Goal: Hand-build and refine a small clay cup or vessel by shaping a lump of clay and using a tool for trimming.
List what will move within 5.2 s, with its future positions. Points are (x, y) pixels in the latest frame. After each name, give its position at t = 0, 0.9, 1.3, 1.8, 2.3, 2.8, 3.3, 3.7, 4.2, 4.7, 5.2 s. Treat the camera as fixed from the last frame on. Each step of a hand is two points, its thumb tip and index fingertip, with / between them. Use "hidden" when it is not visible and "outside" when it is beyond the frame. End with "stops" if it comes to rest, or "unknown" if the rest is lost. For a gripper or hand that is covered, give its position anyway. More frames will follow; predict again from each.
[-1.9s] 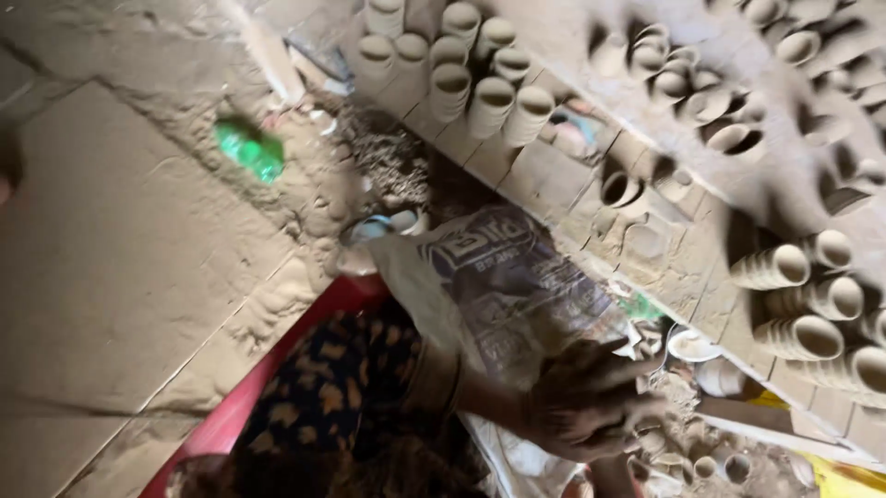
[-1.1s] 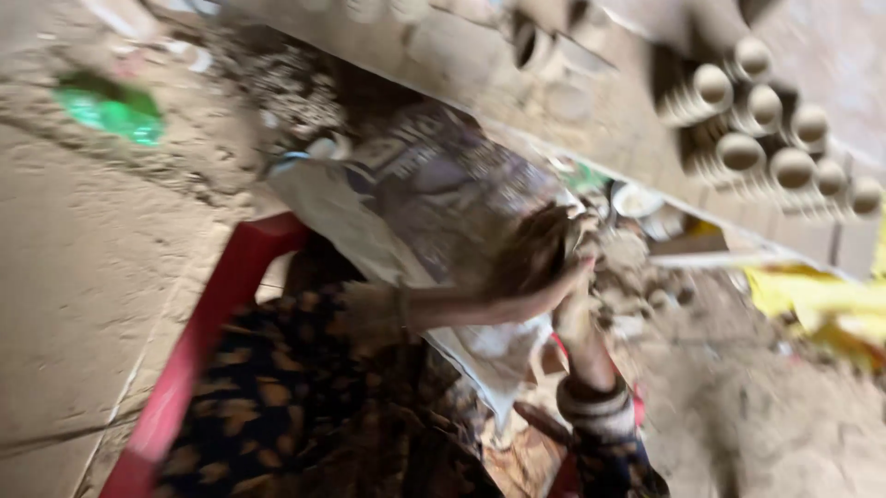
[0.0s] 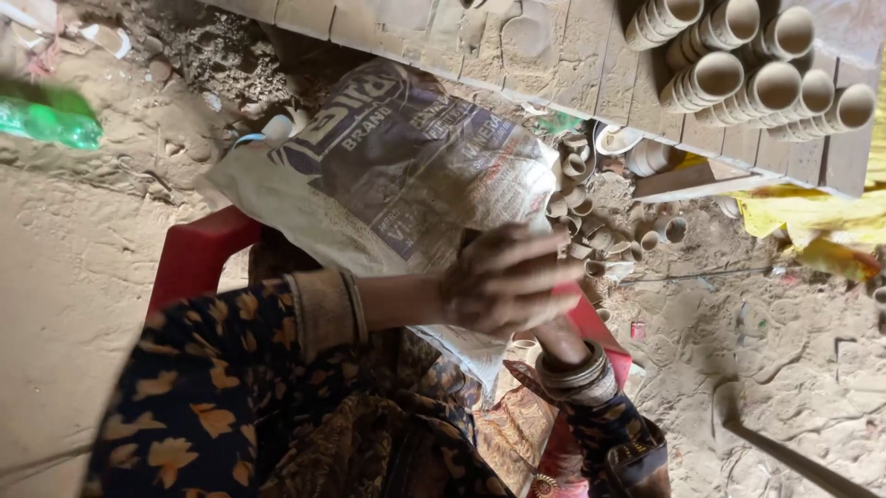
small clay cup: hidden (507, 238) (501, 240) (493, 242) (511, 246) (539, 251) (538, 248) (536, 242) (531, 247) (528, 243) (542, 243)
piece of sandpaper: (478, 246) (492, 218) (478, 248) (477, 234) (481, 234) (444, 182) (466, 188) (467, 203) (490, 258) (464, 232) (516, 253)
left hand: (569, 281)/(588, 279) (514, 224)/(539, 201) (540, 314)/(559, 306) (513, 206)/(524, 200) (534, 203)/(542, 207) (445, 173)/(454, 163) (478, 189)/(488, 171) (519, 249)/(535, 238) (532, 281)/(539, 256) (506, 247)/(514, 230) (526, 274)/(534, 278)
right hand: (506, 238)/(509, 230) (503, 241)/(511, 218) (509, 249)/(507, 219) (504, 237)/(502, 223) (518, 241)/(504, 227) (573, 217)/(507, 233) (578, 214)/(513, 226) (558, 218)/(535, 208) (527, 236)/(536, 211) (520, 231)/(523, 210) (517, 248)/(545, 213)

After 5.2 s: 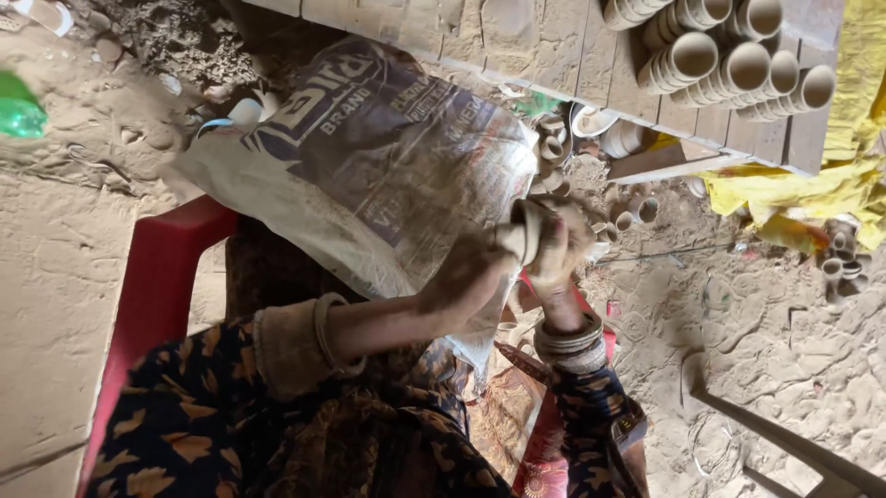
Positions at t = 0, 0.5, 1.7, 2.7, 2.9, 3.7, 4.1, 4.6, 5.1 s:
small clay cup: (530, 232) (518, 239) (513, 242) (549, 233) (552, 235) (530, 202) (541, 215) (546, 221) (528, 224)
piece of sandpaper: (504, 243) (505, 257) (501, 263) (420, 167) (444, 184) (471, 208) (449, 195) (473, 198) (463, 199)
left hand: (515, 264)/(523, 267) (517, 263)/(524, 259) (520, 268)/(523, 245) (420, 179)/(434, 142) (441, 205)/(450, 174) (471, 213)/(486, 204) (450, 214)/(464, 190) (517, 253)/(539, 235) (511, 240)/(516, 234)
right hand: (505, 238)/(531, 202) (528, 227)/(514, 206) (522, 223)/(510, 208) (590, 207)/(524, 203) (590, 222)/(522, 212) (581, 189)/(538, 178) (590, 200)/(546, 175) (578, 193)/(541, 183) (526, 217)/(529, 199)

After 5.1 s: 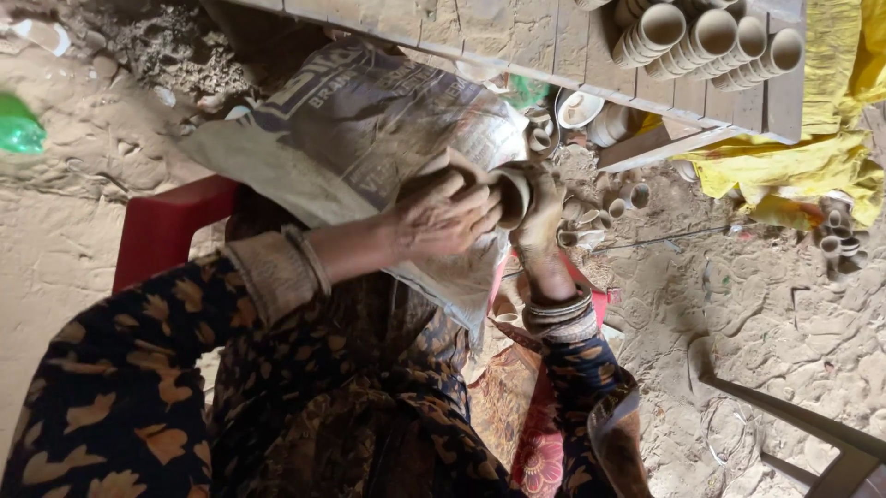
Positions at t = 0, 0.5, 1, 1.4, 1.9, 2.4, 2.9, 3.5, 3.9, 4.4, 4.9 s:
small clay cup: (509, 196) (518, 199) (538, 222) (541, 206) (531, 202) (538, 197) (528, 193) (499, 184) (498, 187) (504, 213) (493, 225)
piece of sandpaper: (446, 177) (452, 198) (418, 202) (441, 213) (469, 184) (436, 169) (467, 217) (457, 172) (477, 209) (489, 244) (472, 252)
left hand: (495, 215)/(499, 208) (475, 231)/(500, 206) (414, 221)/(437, 185) (495, 237)/(510, 220) (510, 214)/(519, 190) (447, 180)/(454, 135) (500, 239)/(510, 193) (472, 183)/(482, 141) (502, 213)/(512, 222) (507, 243)/(507, 230) (484, 258)/(496, 241)
right hand: (506, 189)/(509, 172) (513, 182)/(520, 167) (579, 194)/(537, 183) (586, 189)/(539, 169) (571, 186)/(539, 172) (573, 179)/(515, 169) (570, 183)/(515, 161) (541, 166)/(498, 163) (500, 203)/(502, 189) (516, 204)/(516, 182) (504, 202)/(498, 188)

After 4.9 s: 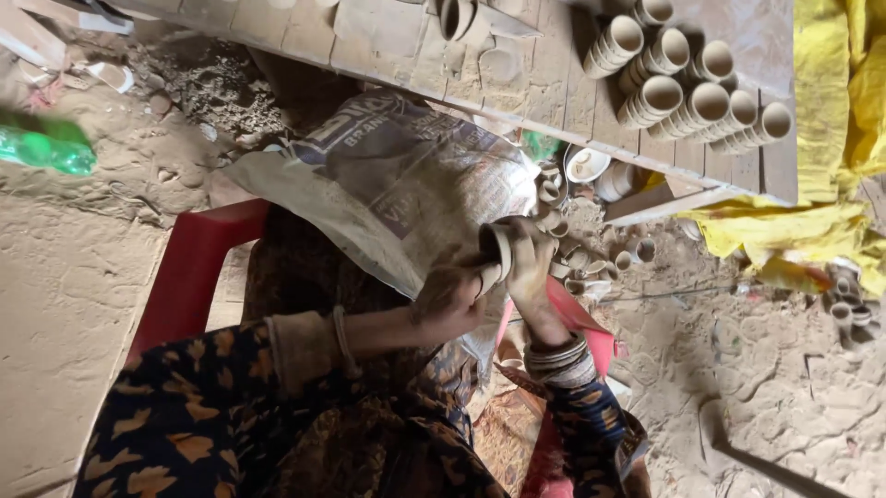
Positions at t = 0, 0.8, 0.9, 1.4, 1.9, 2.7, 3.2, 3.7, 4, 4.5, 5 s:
small clay cup: (498, 250) (495, 244) (496, 256) (502, 230) (513, 235) (536, 200) (472, 226) (516, 217) (509, 217) (524, 232) (509, 229)
piece of sandpaper: (478, 274) (447, 201) (452, 208) (490, 243) (458, 196) (390, 187) (448, 231) (404, 185) (395, 192) (396, 192) (413, 192)
left hand: (489, 280)/(501, 265) (479, 247)/(488, 249) (471, 271)/(486, 256) (512, 260)/(523, 240) (495, 244)/(501, 235) (385, 174)/(393, 149) (433, 192)/(450, 187) (374, 163)/(404, 158) (368, 170)/(388, 158) (386, 186)/(399, 169) (412, 205)/(419, 188)
right hand: (509, 229)/(504, 218) (510, 220)/(489, 223) (509, 226)/(492, 227) (528, 214)/(508, 208) (527, 210)/(502, 208) (544, 204)/(537, 185) (503, 225)/(510, 208) (535, 212)/(508, 189) (551, 204)/(513, 192) (551, 195)/(500, 202) (552, 197)/(509, 200)

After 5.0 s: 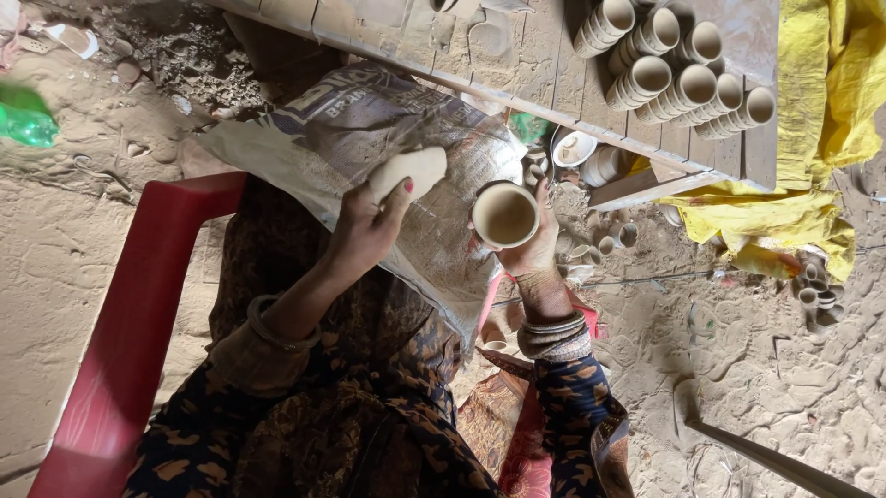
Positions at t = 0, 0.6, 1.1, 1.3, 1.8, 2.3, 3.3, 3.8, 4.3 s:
small clay cup: (505, 216) (501, 219) (490, 219) (488, 223) (484, 233) (475, 231) (455, 228) (450, 230) (446, 232)
piece of sandpaper: (408, 174) (469, 254) (476, 240) (476, 243) (438, 184) (491, 239) (443, 244) (447, 230) (443, 246)
left hand: (408, 188)/(415, 170) (506, 263)/(519, 244) (506, 259)/(519, 230) (507, 268)/(520, 231) (448, 196)/(456, 145) (512, 255)/(533, 218) (452, 189)/(466, 175) (481, 295)/(498, 285) (457, 188)/(481, 180)
right hand: (551, 185)/(506, 186) (529, 198)/(491, 201) (506, 212)/(491, 197) (508, 200)/(491, 189) (514, 203)/(473, 210) (482, 218)/(461, 220) (448, 223)/(449, 210) (450, 235)/(443, 222) (439, 234)/(457, 203)

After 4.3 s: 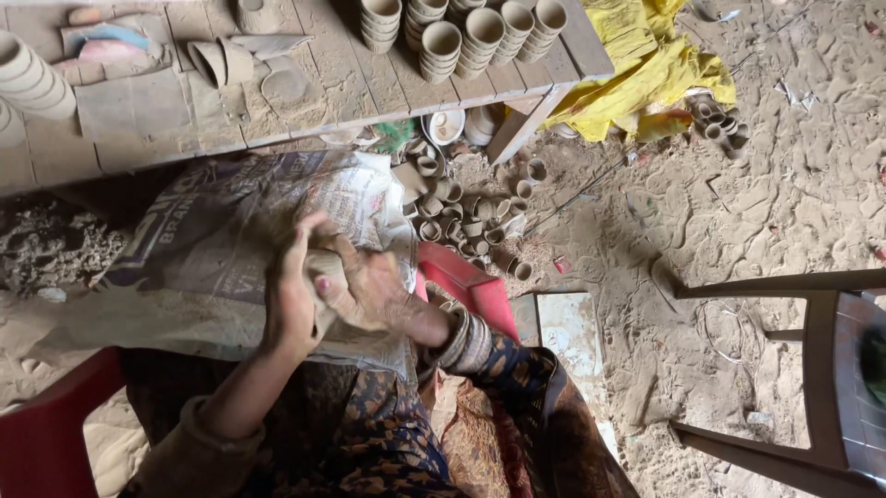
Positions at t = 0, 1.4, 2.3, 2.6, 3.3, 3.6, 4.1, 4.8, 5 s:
small clay cup: (330, 273) (331, 276) (391, 254) (406, 241) (404, 240) (420, 231) (419, 224) (412, 224) (415, 231)
piece of sandpaper: (320, 293) (327, 310) (298, 260) (279, 266) (294, 273) (291, 267) (325, 267) (326, 276) (314, 257)
left hand: (295, 236)/(321, 213) (296, 258)/(323, 235) (268, 208)/(300, 199) (242, 233)/(265, 215) (301, 269)/(299, 241) (358, 263)/(343, 246) (390, 259)/(376, 238) (392, 257)/(374, 240) (327, 248)/(323, 222)
right hand: (321, 280)/(327, 240) (326, 285)/(329, 255) (394, 257)/(390, 236) (421, 205)/(379, 218) (423, 200)/(383, 213) (437, 206)/(402, 199) (443, 189)/(404, 196) (437, 195)/(406, 196) (435, 191)/(392, 199)

